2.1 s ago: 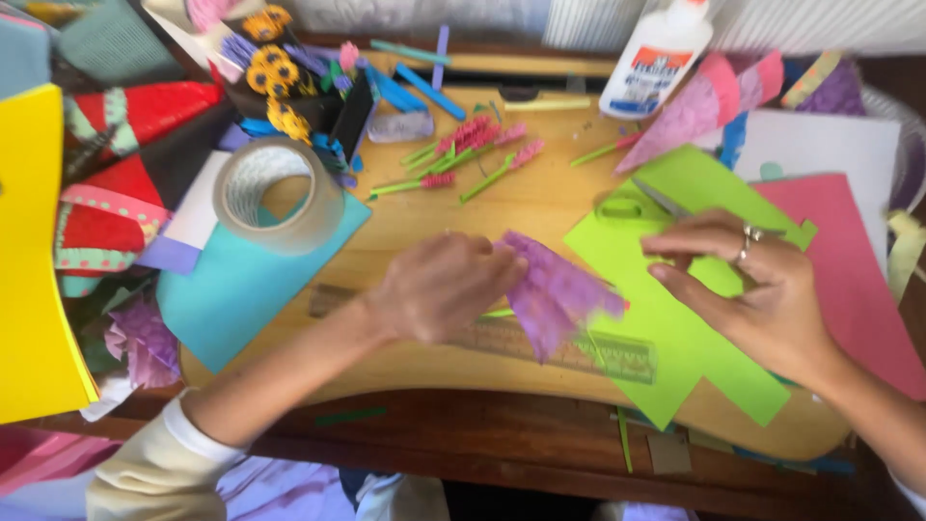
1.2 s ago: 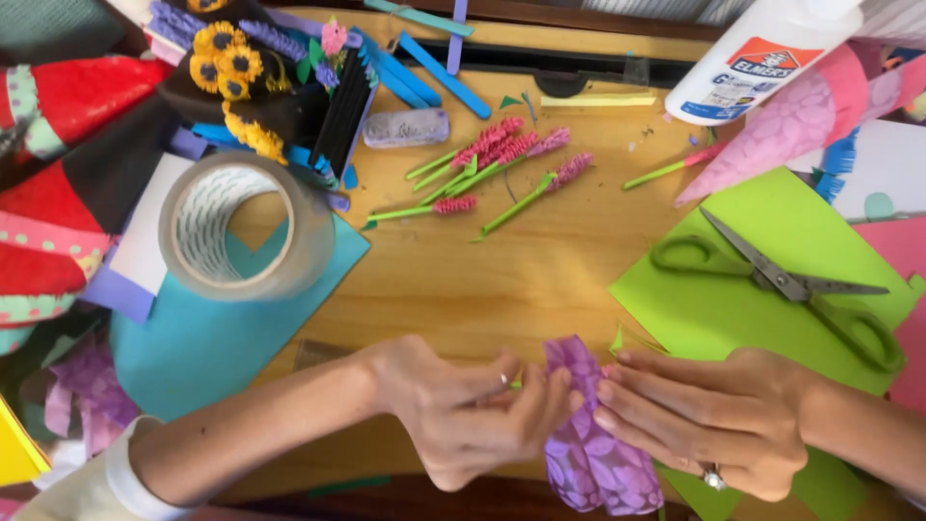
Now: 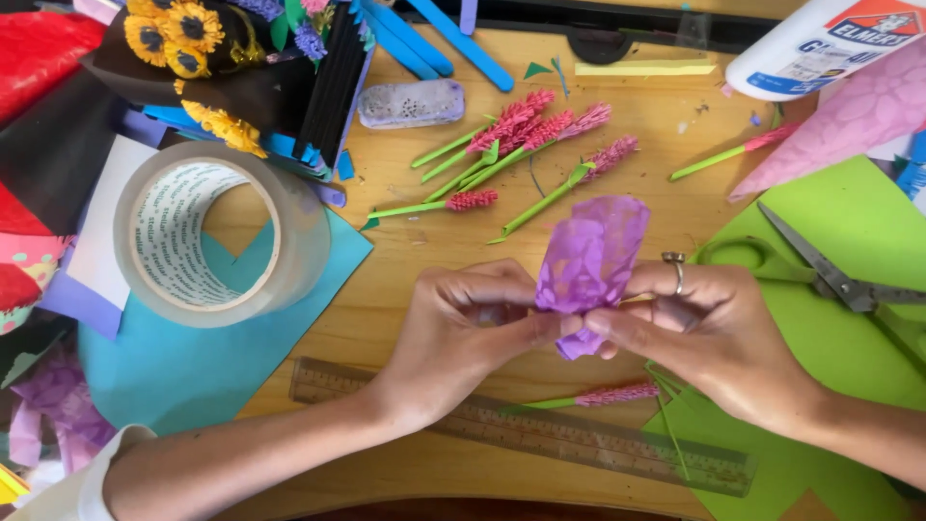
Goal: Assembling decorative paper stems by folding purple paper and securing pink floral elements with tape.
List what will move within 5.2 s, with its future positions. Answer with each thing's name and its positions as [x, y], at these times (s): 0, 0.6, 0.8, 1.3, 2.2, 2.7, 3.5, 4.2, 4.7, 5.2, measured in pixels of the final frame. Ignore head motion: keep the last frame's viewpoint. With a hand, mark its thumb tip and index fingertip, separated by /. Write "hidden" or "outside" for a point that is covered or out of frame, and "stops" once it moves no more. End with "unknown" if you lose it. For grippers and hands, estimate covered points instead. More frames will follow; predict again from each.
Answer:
purple patterned paper: [590, 272] [594, 276] [580, 277] [560, 277] [567, 271] [569, 275] [561, 262] [551, 266] [560, 273] [567, 268]
mauve-pink paper flower with leaf: [574, 178] [574, 178] [574, 178] [574, 178] [574, 178] [574, 178] [704, 248] [545, 248] [545, 257] [559, 273]
left hand: [570, 332]/[571, 310] [552, 341]/[507, 326] [568, 433]/[573, 379] [541, 404]/[564, 333] [533, 393]/[568, 316] [533, 401]/[567, 321] [513, 353]/[556, 303] [515, 330]/[576, 301] [521, 350]/[575, 313] [518, 353]/[562, 319]
right hand: [602, 334]/[581, 304] [602, 327]/[592, 315] [609, 334]/[594, 327] [636, 317]/[623, 278] [600, 362]/[570, 277] [672, 266]/[632, 208] [733, 166]/[742, 127] [536, 228]/[527, 199] [551, 216]/[522, 212] [568, 117]/[544, 105]

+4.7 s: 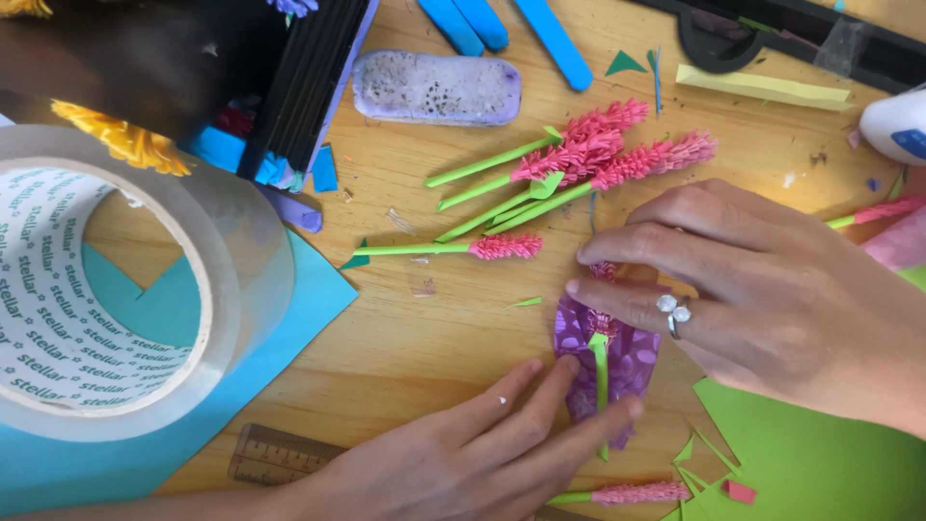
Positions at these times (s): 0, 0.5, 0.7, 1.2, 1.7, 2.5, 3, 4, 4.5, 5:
coral paper flower: [586, 188] [597, 187] [612, 199] [699, 231] [635, 357] [622, 360] stops
left hand: [548, 463]/[622, 422] [543, 464]/[601, 420] [540, 463]/[601, 419] [543, 459]/[600, 420] [540, 471]/[611, 426] [540, 477]/[609, 427] [544, 468]/[596, 433] [542, 491]/[625, 440] stops
right hand: [626, 308]/[581, 289] [675, 164]/[645, 140] [669, 163]/[643, 131] [740, 249]/[685, 238] [695, 421]/[636, 376] [713, 434]/[627, 383] [680, 418]/[621, 384] unknown

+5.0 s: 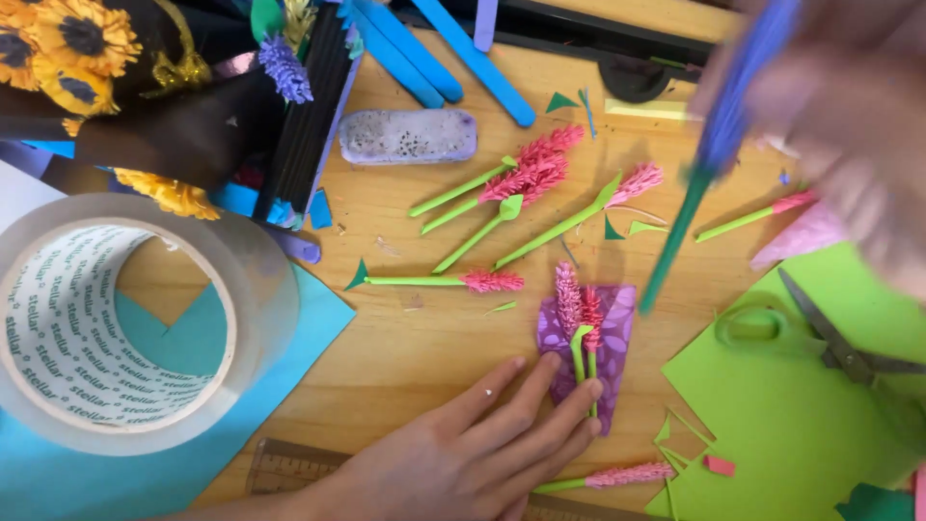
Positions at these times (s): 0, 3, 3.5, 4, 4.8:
left hand: [535, 482]/[599, 424] [538, 473]/[594, 416] [540, 464]/[596, 421] [538, 455]/[593, 424] [538, 447]/[589, 423]
right hand: [718, 144]/[708, 70] [613, 201]/[576, 190] unknown

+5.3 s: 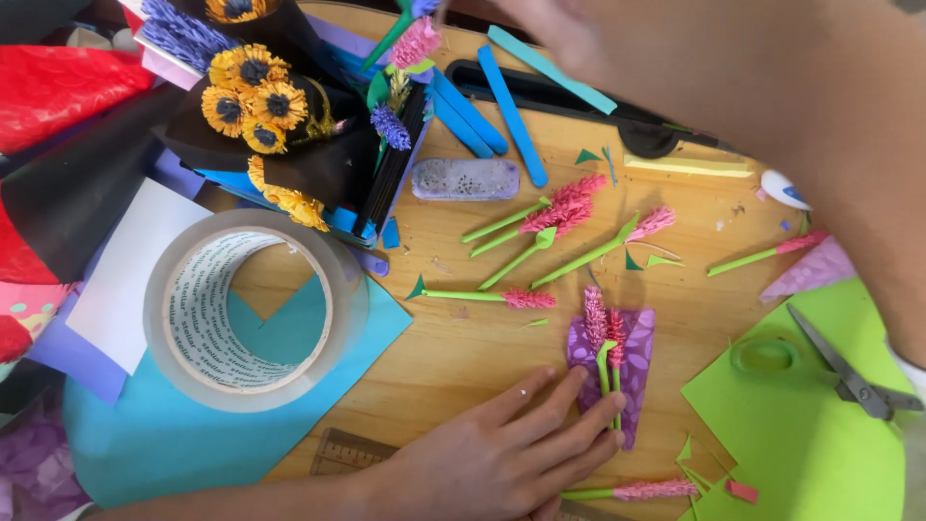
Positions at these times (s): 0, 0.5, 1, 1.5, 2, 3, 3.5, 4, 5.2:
purple patterned paper: [611, 366] [610, 374] [606, 374] [609, 371] [616, 425] [611, 375] [600, 379] [609, 372] [608, 366]
mauve-pink paper flower with leaf: [600, 356] [595, 361] [590, 363] [592, 361] [593, 362] [595, 362] [598, 365] [546, 277] [467, 251]
coral paper flower: [616, 368] [616, 375] [614, 376] [616, 374] [616, 375] [615, 375] [615, 388] [617, 376] [609, 367]
small coral paper flower: [491, 297] [491, 297] [491, 297] [491, 297] [474, 297] [675, 340] [668, 335] stops
long pale pink paper flower: [609, 246] [609, 246] [597, 261] [633, 247] [624, 243] stops
narrow coral paper flower: [770, 253] [770, 253] [770, 253] [770, 253] [770, 253] [770, 253] [770, 253] hidden [621, 370]
small lavender paper flower: [410, 46] [377, 77] [377, 77] [377, 77] [377, 77] [377, 77] [377, 77] [377, 77] hidden
left hand: [567, 489]/[620, 434] [568, 498]/[622, 443] [566, 495]/[621, 442] [571, 480]/[624, 440] [565, 489]/[617, 440] [570, 492]/[626, 445] [559, 509]/[629, 436] [562, 501]/[631, 442] [568, 486]/[620, 435]

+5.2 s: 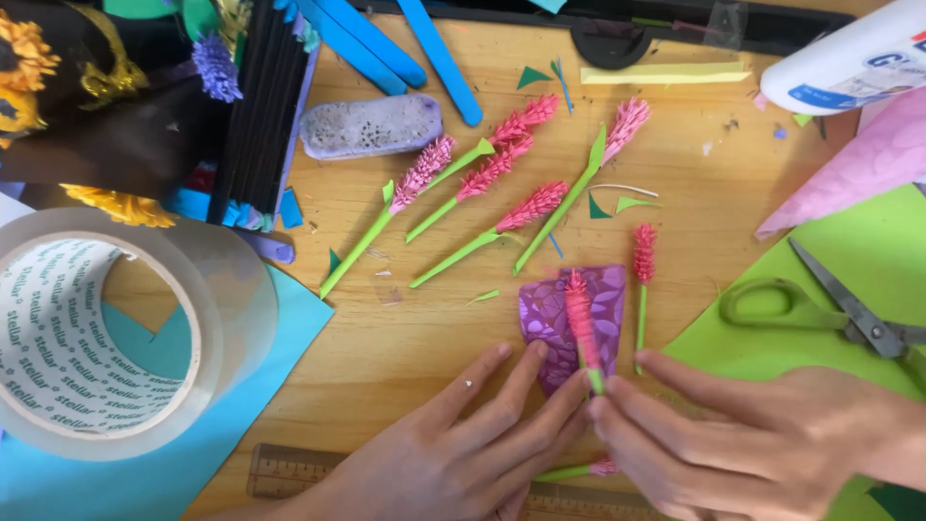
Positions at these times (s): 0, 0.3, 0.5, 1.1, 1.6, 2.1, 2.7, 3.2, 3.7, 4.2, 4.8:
small coral paper flower: [642, 295] [642, 295] [642, 295] [642, 295] [642, 295] [642, 295] [642, 295] [642, 295] [642, 292] [663, 283] [663, 283]
slim coral paper flower: [467, 190] [467, 190] [467, 190] [467, 190] [467, 190] [467, 190] [467, 190] [467, 190] [467, 190] [467, 190] [468, 221]
narrow coral paper flower: [586, 336] [580, 332] [578, 325] [558, 340] [558, 336] [558, 335] [556, 332] stops
left hand: [532, 467]/[589, 408] [529, 467]/[591, 403] [531, 465]/[574, 388] [533, 465]/[561, 381] [522, 456]/[567, 381] [515, 466]/[567, 369] [519, 467]/[580, 385] [522, 466]/[575, 382] [517, 470]/[584, 391] stops
right hand: [665, 490]/[610, 422] [639, 454]/[593, 409] [618, 423]/[598, 402] [587, 463]/[573, 406] [618, 433]/[585, 397] [633, 401]/[583, 372] [618, 377]/[581, 349] [765, 326]/[710, 283] [701, 290]/[644, 287] [739, 232]/[696, 252] [456, 236]/[472, 211]

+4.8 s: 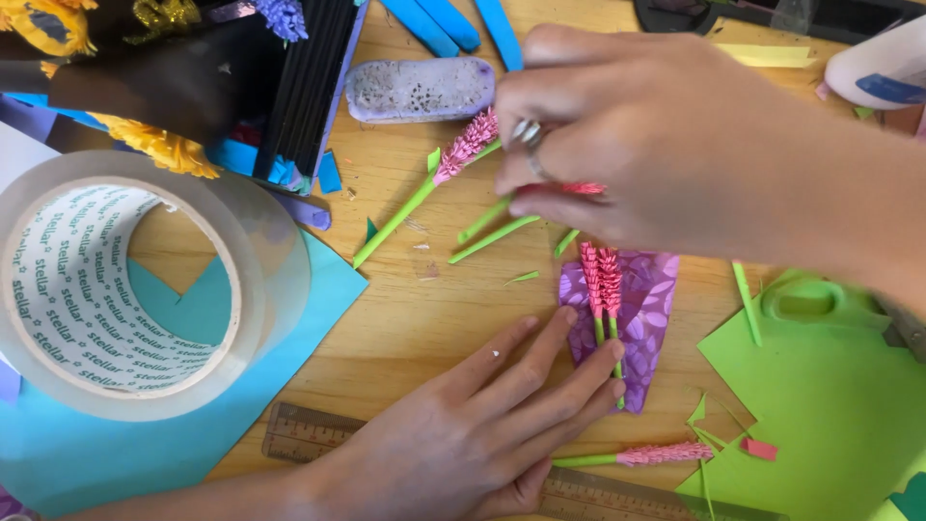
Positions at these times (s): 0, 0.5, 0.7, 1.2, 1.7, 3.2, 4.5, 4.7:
coral paper flower with small leaf: [537, 126] [538, 127] [607, 104] [639, 326] [628, 322] [622, 319] stops
left hand: [548, 459]/[623, 379] [547, 460]/[620, 383] [547, 461]/[620, 385] [544, 463]/[626, 389] [546, 459]/[625, 381] [553, 456]/[614, 368] [613, 406]/[569, 382] [628, 410]/[590, 383]
right hand: [505, 213]/[524, 188] [598, 117]/[622, 104] [654, 47]/[735, 64] [647, 293]/[639, 268] [639, 323]/[655, 278] [632, 447]/[631, 366] [668, 424]/[625, 381] [711, 425]/[632, 376]

